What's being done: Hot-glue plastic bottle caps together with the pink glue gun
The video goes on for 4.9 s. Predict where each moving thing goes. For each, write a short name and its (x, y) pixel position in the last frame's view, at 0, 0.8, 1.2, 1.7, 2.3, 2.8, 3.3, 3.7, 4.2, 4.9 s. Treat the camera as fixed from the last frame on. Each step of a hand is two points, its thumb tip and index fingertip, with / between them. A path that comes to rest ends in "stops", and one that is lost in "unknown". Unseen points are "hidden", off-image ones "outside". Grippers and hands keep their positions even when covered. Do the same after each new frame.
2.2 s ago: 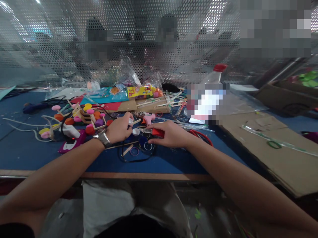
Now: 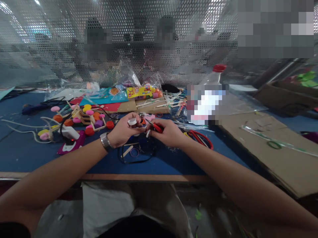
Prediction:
pink glue gun: (149, 118) (149, 118) (149, 118) (149, 118) (149, 118) (149, 118) (149, 118) (148, 119) (157, 106) (157, 100)
white bottle cap: (132, 122) (133, 122) (134, 124) (132, 119) (131, 119) (136, 124) (138, 123) (139, 126) (144, 132) (145, 134)
red-handled cutters: (155, 127) (155, 125) (154, 126) (173, 108) (175, 106) (166, 116) (163, 122) hidden hidden hidden
white plastic cap ring: (148, 133) (149, 132) (150, 133) (166, 113) hidden hidden hidden hidden hidden hidden
left hand: (148, 132)/(138, 123) (143, 130)/(139, 123) (146, 133)/(140, 124) (137, 117)/(135, 120) (137, 122)/(134, 117) (138, 128)/(139, 121) (139, 127)/(141, 119) (140, 130)/(141, 123) (143, 137)/(146, 130) (144, 140)/(147, 131)
right hand: (148, 132)/(149, 132) (149, 129)/(150, 129) (148, 130)/(149, 130) (165, 112)/(165, 110) (171, 109)/(168, 105) (160, 119)/(158, 110) (161, 123)/(157, 119) (146, 133)/(146, 129) (158, 112)/(157, 111) (155, 118)/(158, 105)

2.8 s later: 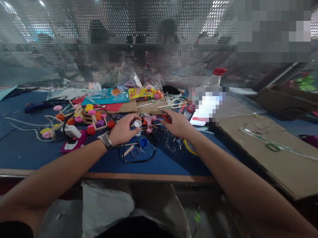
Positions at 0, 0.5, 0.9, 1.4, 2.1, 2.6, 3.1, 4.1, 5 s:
pink glue gun: (149, 121) (149, 121) (150, 119) (158, 106) (159, 101) (165, 102) (169, 104) hidden (169, 118)
white bottle cap: (138, 124) (139, 123) (140, 126) (145, 132) (146, 134) (146, 135) (143, 129) (139, 115) (141, 117)
left hand: (139, 128)/(141, 121) (140, 127)/(142, 119) (141, 130)/(142, 123) (144, 137)/(147, 130) (145, 140)/(148, 131) (144, 140)/(149, 132) (143, 134)/(146, 126) (141, 118)/(138, 112) (142, 122)/(140, 113)
right hand: (161, 120)/(159, 111) (161, 124)/(158, 120) (147, 133)/(147, 129) (159, 113)/(158, 112) (157, 118)/(159, 106) (159, 119)/(162, 110) (161, 117)/(165, 111) unknown

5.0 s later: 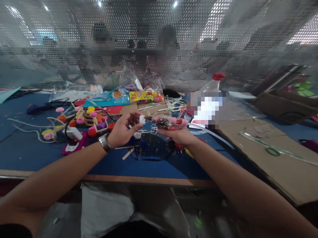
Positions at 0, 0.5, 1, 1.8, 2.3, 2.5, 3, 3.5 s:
white bottle cap: (142, 120) (142, 120) (142, 120) (142, 119) (140, 117) stops
left hand: (143, 125)/(141, 116) (143, 125)/(141, 116) (143, 125)/(141, 116) (143, 124)/(141, 116) (142, 121)/(139, 114) (140, 119)/(137, 114) stops

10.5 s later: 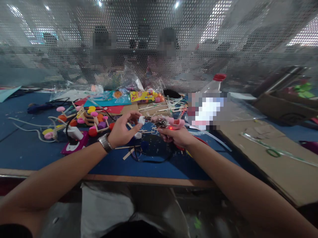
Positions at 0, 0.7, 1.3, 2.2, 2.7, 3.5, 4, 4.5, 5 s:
pink glue gun: (168, 123) (171, 121) (171, 120) (171, 116) (171, 116) (174, 119) stops
white bottle cap: (142, 120) (142, 123) (142, 123) (145, 131) (144, 132) (140, 122) (142, 124) (141, 126) (138, 132)
left hand: (142, 124)/(141, 117) (143, 127)/(141, 121) (143, 127)/(141, 122) (145, 134)/(144, 130) (144, 136)/(144, 131) (142, 125)/(140, 120) (143, 129)/(142, 123) (142, 129)/(141, 123) (141, 129)/(139, 137)
right hand: (156, 129)/(160, 132) (159, 123)/(159, 130) (157, 127)/(162, 127) (162, 120)/(161, 120) (161, 120)/(160, 120) (161, 123)/(167, 128) stops

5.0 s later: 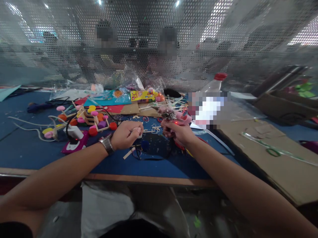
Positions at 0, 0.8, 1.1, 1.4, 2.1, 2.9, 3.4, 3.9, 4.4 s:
white bottle cap: (139, 131) (136, 139) (137, 139) (140, 145) (149, 152) (149, 152) (150, 152) (148, 149) (143, 142)
left hand: (141, 128)/(140, 137) (145, 137)/(133, 144) (145, 137)/(144, 140) (146, 146)/(152, 134) (149, 150)/(156, 138) (149, 149)/(155, 140) (149, 150)/(156, 140) (150, 149)/(154, 140) (148, 154)/(151, 144)
right hand: (160, 122)/(169, 127) (160, 123)/(168, 128) (160, 123)/(168, 128) (161, 123)/(169, 129) (163, 127)/(171, 130) (161, 126)/(172, 132) (160, 126)/(173, 133) (161, 125)/(170, 131) (160, 126)/(173, 132)

